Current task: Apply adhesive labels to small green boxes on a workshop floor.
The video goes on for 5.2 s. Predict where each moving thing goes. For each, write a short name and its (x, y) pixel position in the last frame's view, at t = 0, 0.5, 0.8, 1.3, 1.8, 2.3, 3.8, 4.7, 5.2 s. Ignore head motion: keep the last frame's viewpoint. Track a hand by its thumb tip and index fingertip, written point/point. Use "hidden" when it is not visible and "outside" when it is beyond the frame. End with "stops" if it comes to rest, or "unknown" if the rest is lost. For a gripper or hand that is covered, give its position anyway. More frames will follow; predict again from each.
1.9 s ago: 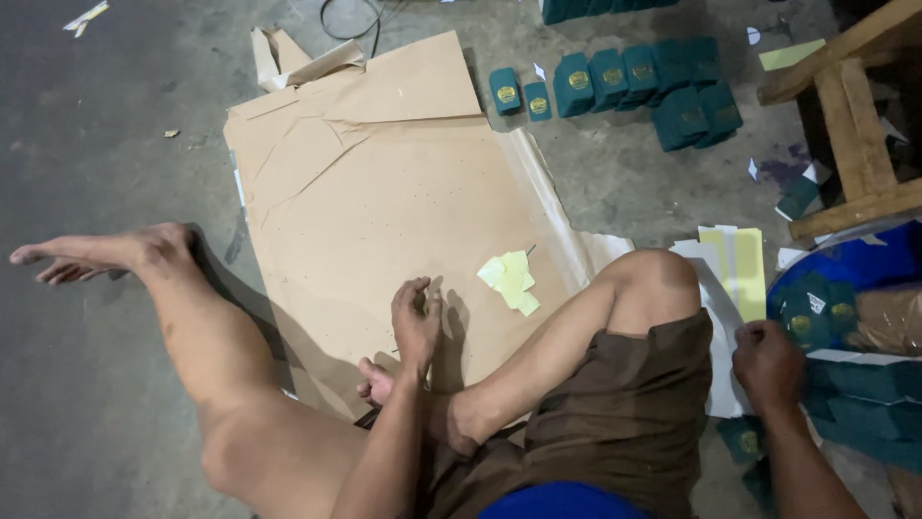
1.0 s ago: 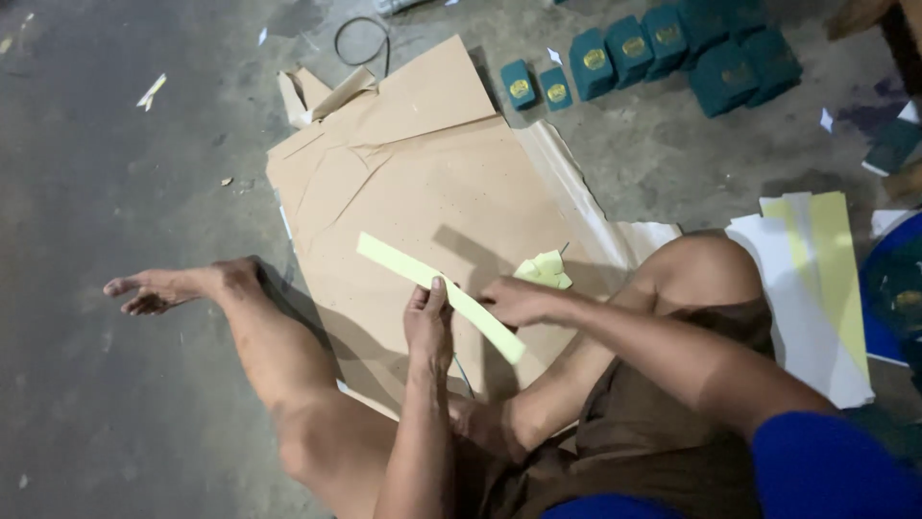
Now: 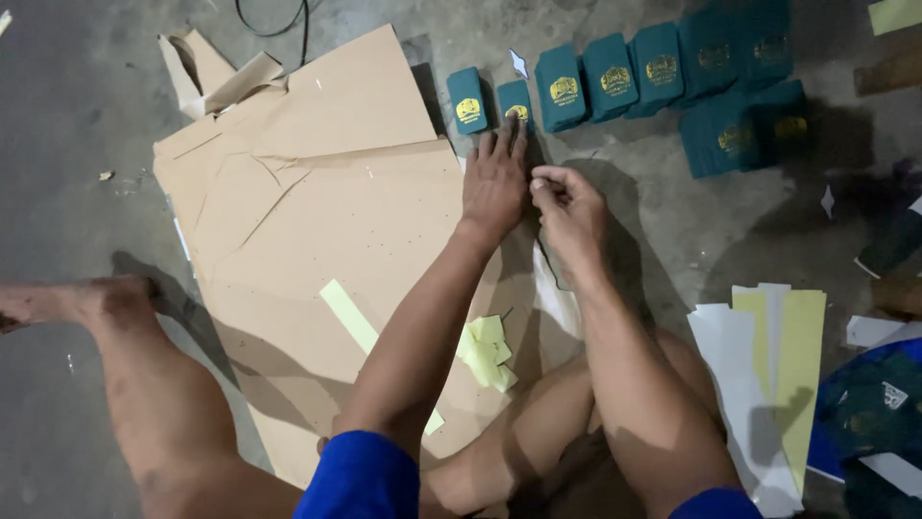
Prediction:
green card with gold emblem: (514, 105) hidden hidden hidden hidden hidden (552, 145) hidden hidden
left hand: (530, 181)/(519, 125) (522, 135)/(521, 98) (516, 125)/(512, 103) (520, 137)/(507, 120) (528, 157)/(507, 125) (524, 160)/(506, 130) (551, 121)/(550, 108) (566, 14)/(559, 6) (548, 96)/(540, 77)
right hand: (534, 183)/(533, 175) (537, 169)/(535, 159) (548, 161)/(545, 151) (552, 159)/(549, 149) (551, 158)/(548, 149) (553, 175)/(570, 157) (577, 152)/(588, 141) (559, 158)/(580, 130) (540, 165)/(567, 126)

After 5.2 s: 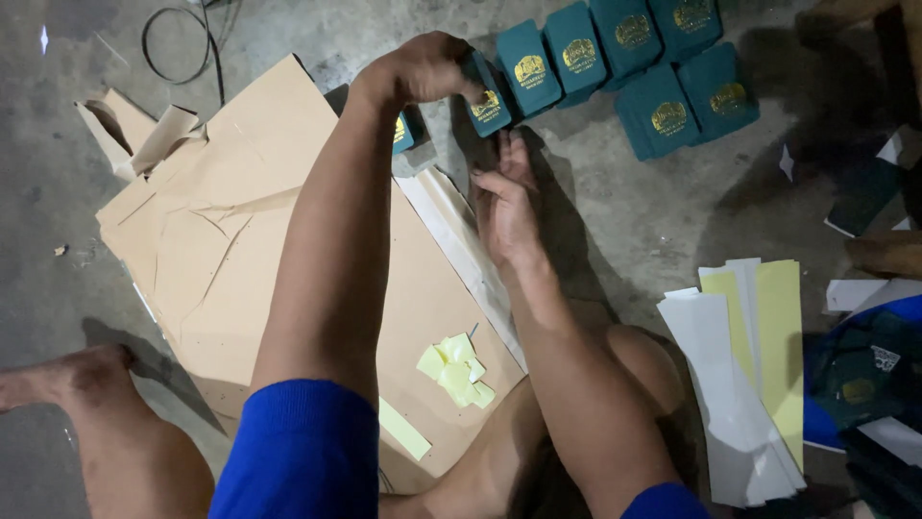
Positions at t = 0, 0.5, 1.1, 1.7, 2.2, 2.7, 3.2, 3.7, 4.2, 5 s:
stack of green cards: (484, 97) (488, 113) (485, 121) (489, 140) (489, 140) (383, 283) (389, 443) (394, 437) (401, 442) (410, 427)
green card with gold emblem: hidden hidden hidden hidden hidden (471, 116) (545, 127) (585, 136) (613, 130) (433, 334)
left hand: (477, 97)/(467, 73) (473, 120)/(470, 91) (469, 127)/(489, 78) (468, 151)/(468, 114) (460, 174)/(487, 133) (388, 308)/(379, 236) (427, 435)/(389, 390) (432, 421)/(396, 378) (435, 426)/(401, 380) (452, 404)/(391, 363)
right hand: (483, 176)/(508, 121) (483, 173)/(500, 114) (482, 172)/(500, 122) (487, 177)/(518, 136) (484, 180)/(505, 124) (491, 181)/(488, 120) (535, 180)/(551, 162) (568, 175)/(570, 156) (610, 156)/(623, 139) (443, 331)/(433, 315)

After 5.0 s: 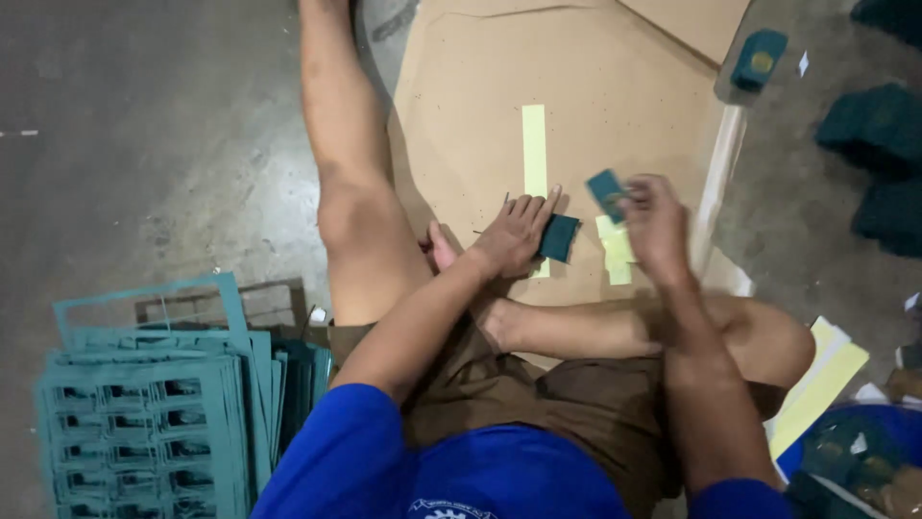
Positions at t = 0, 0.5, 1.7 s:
right hand: (626, 199)/(631, 183) (593, 240)/(582, 191) (554, 262)/(555, 193)

